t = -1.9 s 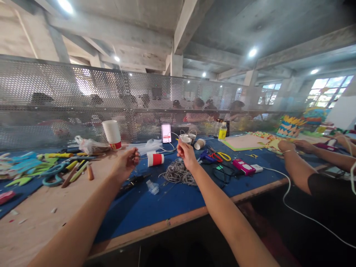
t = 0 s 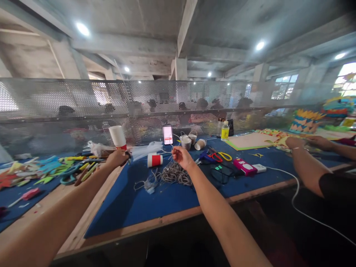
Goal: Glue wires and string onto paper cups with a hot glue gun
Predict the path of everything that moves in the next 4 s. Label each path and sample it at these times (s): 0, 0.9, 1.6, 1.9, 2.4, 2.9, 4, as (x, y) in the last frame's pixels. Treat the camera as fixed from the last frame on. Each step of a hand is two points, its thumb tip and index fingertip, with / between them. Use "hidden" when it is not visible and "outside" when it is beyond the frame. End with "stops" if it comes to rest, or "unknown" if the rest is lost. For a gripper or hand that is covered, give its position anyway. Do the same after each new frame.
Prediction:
red and white paper cup: (155, 160) (163, 163) (164, 159) (159, 153) (158, 155) (157, 157) (154, 160)
length of grey twine: (170, 154) (171, 149) (172, 149) (169, 149) (161, 146) (161, 149) (160, 154)
left hand: (131, 154)/(128, 155) (157, 159)/(156, 160) (163, 161)/(160, 164) (154, 155)/(153, 158) (151, 158)/(151, 156) (150, 156)/(155, 153) (151, 159)/(150, 152)
right hand: (174, 147)/(174, 149) (176, 144)/(176, 146) (179, 143)/(177, 142) (170, 147)/(168, 146) (163, 144)/(161, 143) (160, 151)/(160, 146) (164, 150)/(160, 149)

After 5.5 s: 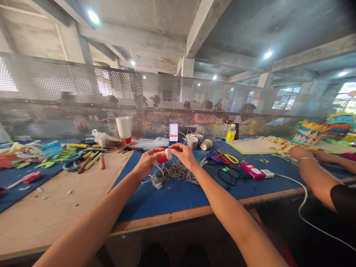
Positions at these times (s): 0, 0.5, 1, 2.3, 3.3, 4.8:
red and white paper cup: (162, 156) (164, 158) (162, 156) (162, 156) (161, 157) (157, 152)
blue hot glue gun: (211, 156) (211, 156) (211, 156) (209, 157) (214, 138) (179, 154)
left hand: (164, 153)/(163, 150) (167, 156)/(165, 152) (163, 153)/(162, 150) (164, 156)/(163, 149) (164, 157)/(162, 150) (160, 153)/(155, 148)
right hand: (171, 150)/(169, 149) (171, 150)/(170, 149) (170, 150)/(169, 150) (213, 157)/(214, 154) (210, 140)/(210, 141) (173, 156)/(174, 157)

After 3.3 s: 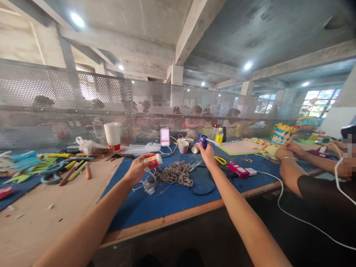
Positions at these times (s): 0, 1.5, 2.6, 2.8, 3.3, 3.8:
red and white paper cup: (154, 162) (149, 158) stops
blue hot glue gun: (204, 142) (172, 156) stops
left hand: (156, 162)/(154, 155) (152, 159)/(147, 153) stops
right hand: (199, 144)/(200, 144) (165, 161)/(166, 162) (166, 161)/(172, 162) stops

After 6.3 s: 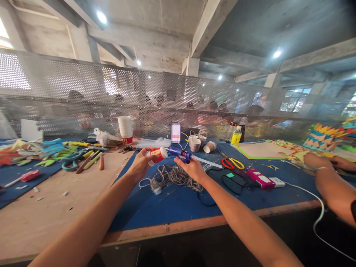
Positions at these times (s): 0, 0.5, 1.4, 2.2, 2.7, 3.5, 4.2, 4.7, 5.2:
length of grey twine: hidden hidden hidden hidden hidden (176, 151) (167, 157) (169, 153) (170, 153)
blue hot glue gun: (182, 154) (182, 158) (184, 152) (190, 157) (211, 155) (212, 161) stops
right hand: (176, 159)/(178, 159) (175, 161)/(181, 163) (179, 155)/(180, 158) (190, 163)/(195, 157) (211, 160)/(216, 154) (181, 151)/(185, 156) (167, 157)/(168, 158) (169, 153)/(171, 154) (171, 151)/(172, 153)

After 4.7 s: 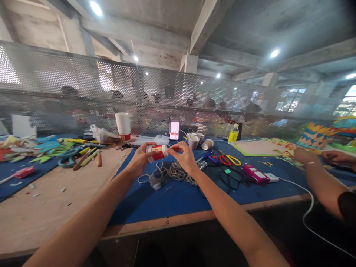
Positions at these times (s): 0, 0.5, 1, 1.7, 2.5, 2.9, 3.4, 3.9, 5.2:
red and white paper cup: (157, 153) (159, 152) (159, 151) (160, 151) (161, 151) (162, 151) stops
left hand: (161, 151)/(157, 144) (160, 151)/(157, 143) (160, 151)/(159, 146) (162, 154)/(157, 151) (163, 156)/(154, 152) (163, 155)/(155, 152) (163, 156)/(155, 153) (163, 156)/(154, 153) (165, 158)/(156, 154)
right hand: (168, 150)/(169, 151) (170, 147)/(170, 149) (174, 144)/(173, 147) (172, 146)/(172, 148) (173, 146)/(172, 148) (172, 147)/(171, 149) (170, 148)/(171, 150) (170, 148)/(171, 150) (172, 146)/(174, 148)

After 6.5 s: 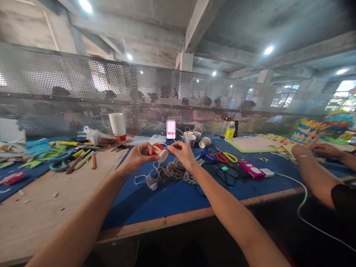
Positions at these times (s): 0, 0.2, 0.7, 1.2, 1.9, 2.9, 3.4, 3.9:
length of grey twine: (167, 148) (167, 148) (167, 148) (168, 150) (167, 146) (165, 150) (166, 146) (160, 153)
left hand: (161, 157)/(151, 154) (160, 158)/(151, 154) (160, 158)/(150, 153) (160, 158)/(150, 154) (157, 152)/(149, 151) (157, 150)/(157, 139) (153, 147)/(153, 143) (155, 150)/(154, 144)
right hand: (168, 146)/(170, 148) (167, 147)/(169, 149) (167, 147)/(169, 149) (167, 149)/(170, 150) (168, 144)/(166, 146) (167, 151)/(164, 150) (170, 147)/(168, 144) (160, 156)/(163, 152)

